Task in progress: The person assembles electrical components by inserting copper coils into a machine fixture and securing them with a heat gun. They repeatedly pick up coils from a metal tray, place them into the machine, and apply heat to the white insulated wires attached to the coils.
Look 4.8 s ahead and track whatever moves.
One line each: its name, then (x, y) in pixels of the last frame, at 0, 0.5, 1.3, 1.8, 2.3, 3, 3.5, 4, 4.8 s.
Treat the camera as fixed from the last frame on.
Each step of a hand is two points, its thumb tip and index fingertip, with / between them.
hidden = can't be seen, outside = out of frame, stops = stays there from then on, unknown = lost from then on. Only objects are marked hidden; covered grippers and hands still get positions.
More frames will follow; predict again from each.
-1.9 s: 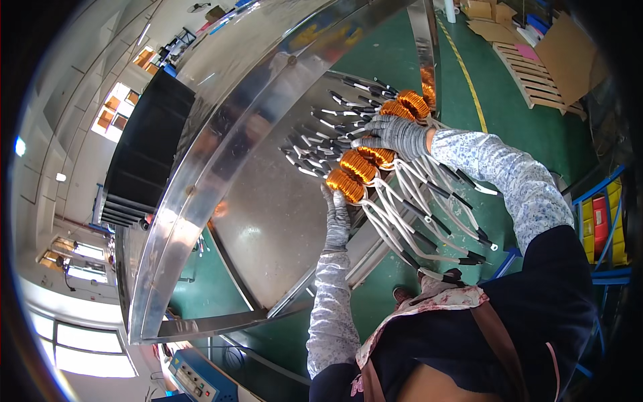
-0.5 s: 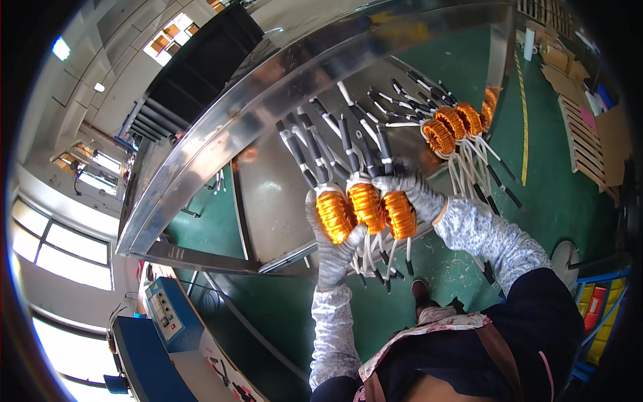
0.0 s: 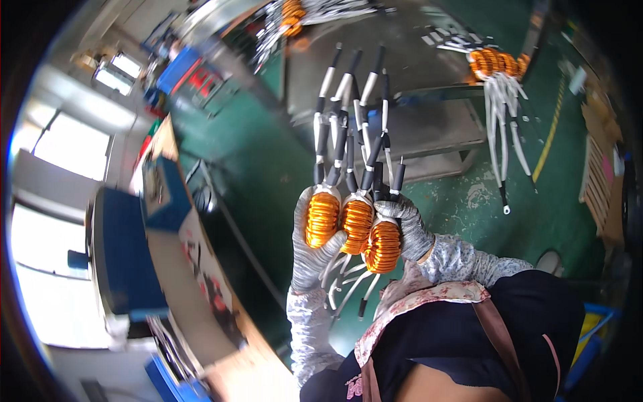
bundle of three copper coils with white wires: (356, 225) (290, 354) (260, 376) (262, 374) (261, 374) (265, 374) (269, 377) (275, 381) (276, 381)
left hand: (348, 235)/(313, 191) (281, 359)/(262, 344) (249, 378)/(243, 366) (282, 389)/(250, 374) (286, 386)/(250, 377) (290, 387)/(254, 378) (293, 388)/(260, 383) (300, 389)/(269, 389) (302, 387)/(272, 387)
right hand: (380, 205)/(371, 193) (293, 333)/(288, 337) (265, 363)/(263, 364) (268, 363)/(265, 363) (264, 358)/(258, 349) (275, 340)/(275, 334) (357, 304)/(360, 300) (323, 329)/(323, 324) (326, 324)/(326, 320)

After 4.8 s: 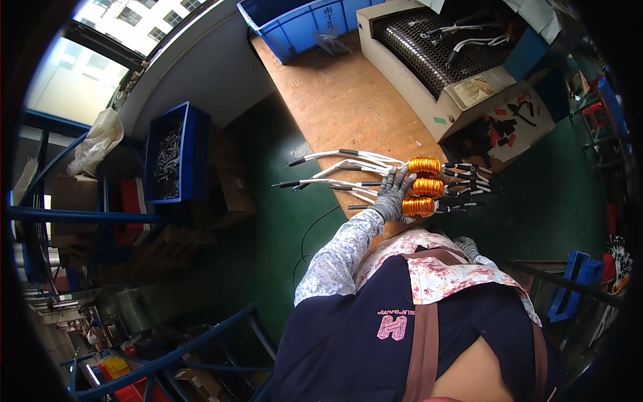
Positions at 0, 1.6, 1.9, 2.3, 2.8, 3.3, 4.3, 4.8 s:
bundle of three copper coils with white wires: (426, 188) (442, 168) (445, 171) (433, 172) (428, 173) (433, 173) (436, 173) (439, 172)
left hand: (410, 222)/(412, 175) (454, 185)/(466, 145) (452, 187)/(464, 148) (418, 199)/(428, 159) (409, 206)/(416, 160) (414, 203)/(420, 159) (428, 189)/(429, 155) (426, 172)/(429, 140)
right hand: (454, 243)/(454, 240) (454, 259)/(455, 263) (469, 249)/(469, 251) (469, 210)/(459, 208) (450, 205)/(441, 205) (453, 190)/(451, 186) (451, 179)/(446, 175) (449, 182)/(444, 177)

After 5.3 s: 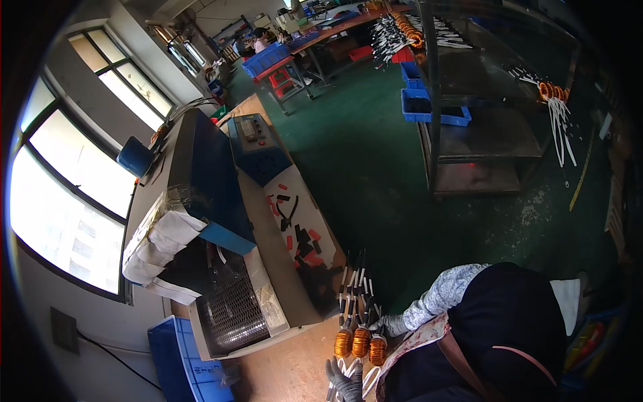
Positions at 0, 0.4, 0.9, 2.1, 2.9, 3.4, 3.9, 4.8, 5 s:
bundle of three copper coils with white wires: (361, 343) (361, 342) (366, 348) (232, 338) (226, 320) (216, 317) (228, 315) (219, 306) (219, 306)
left hand: (357, 365)/(334, 359) (342, 345)/(336, 341) (357, 349)/(347, 345) (211, 339)/(209, 340) (210, 327)/(209, 327) (240, 337)/(217, 335) (262, 352)/(252, 345) (343, 362)/(337, 358) (342, 342)/(338, 337)
right hand: (368, 332)/(365, 336) (370, 330)/(366, 334) (366, 325)/(365, 327) (213, 304)/(217, 309) (221, 292)/(218, 293) (229, 295)/(229, 295) (243, 294)/(244, 294) (318, 333)/(307, 333) (374, 307)/(366, 305)

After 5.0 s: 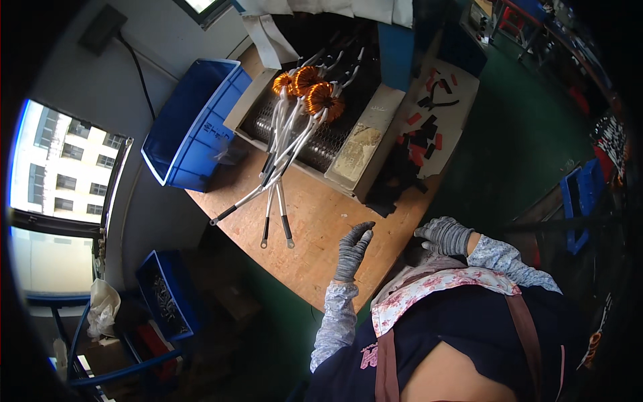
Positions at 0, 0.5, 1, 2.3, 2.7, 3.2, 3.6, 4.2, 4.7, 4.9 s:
blue bin of black sleeves: hidden (575, 183) (575, 183) (579, 182) (591, 170) (595, 142) (595, 142) hidden hidden hidden
left hand: (369, 233)/(370, 226) (464, 188)/(463, 186) (514, 145)/(513, 145) (530, 77)/(530, 78) (542, 81)/(542, 82) (534, 75)/(533, 76) (516, 44)/(515, 44) outside outside outside
right hand: (425, 243)/(420, 232) (473, 199)/(470, 190) (528, 191)/(527, 190) (552, 195)/(546, 202) (565, 189)/(565, 199) (542, 146)/(540, 146) (530, 96)/(528, 97) (501, 38)/(498, 37) (480, 17)/(477, 17) (474, 11)/(472, 12)

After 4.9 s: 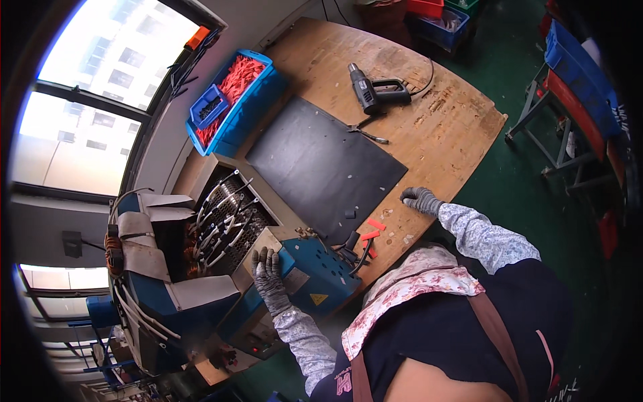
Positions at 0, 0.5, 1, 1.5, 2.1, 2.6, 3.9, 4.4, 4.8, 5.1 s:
black heat gun: (368, 93) (368, 93) (367, 94) (318, 141) (296, 186) (294, 187) (296, 186) (294, 190) (294, 188) (291, 178)
left hand: (262, 263)/(256, 249) (274, 268)/(266, 253) (272, 274)/(269, 262) (273, 276)/(269, 264) (267, 264)/(261, 251) (260, 232)/(250, 224) (239, 256)/(237, 241) stops
right hand: (405, 199)/(403, 196) (393, 108)/(396, 89) (387, 105)/(384, 89) (345, 148)/(337, 138) (330, 199)/(315, 180) (329, 199)/(317, 182) (333, 199)/(325, 185) (330, 204)/(323, 188) (331, 201)/(325, 187) (327, 194)/(319, 177)

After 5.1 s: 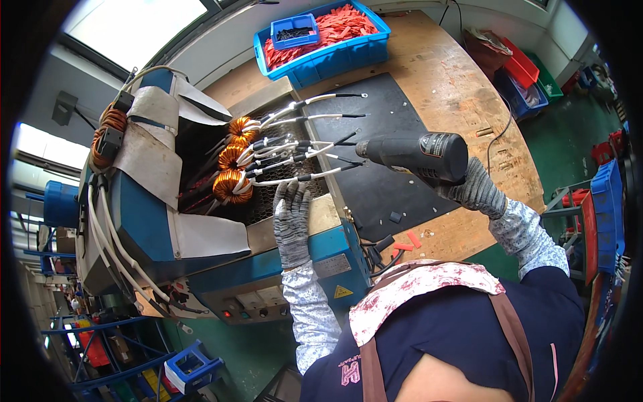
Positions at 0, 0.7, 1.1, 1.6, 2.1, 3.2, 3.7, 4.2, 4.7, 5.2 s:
bundle of three copper coils with white wires: (233, 157) (233, 157) (233, 157) (233, 157) (233, 157) (233, 167) (248, 150) (260, 112) (257, 116) (360, 191)
black heat gun: (417, 155) (404, 145) (402, 146) (431, 141) (417, 101) (413, 84) stops
right hand: (438, 190)/(435, 170) (425, 179)/(423, 151) (419, 179)/(418, 146) (448, 164)/(443, 146) (431, 112)/(433, 99) (257, 129)/(267, 126) (297, 138)/(305, 148) (302, 131)/(301, 140) (313, 150)/(305, 156) (437, 226)/(425, 217)

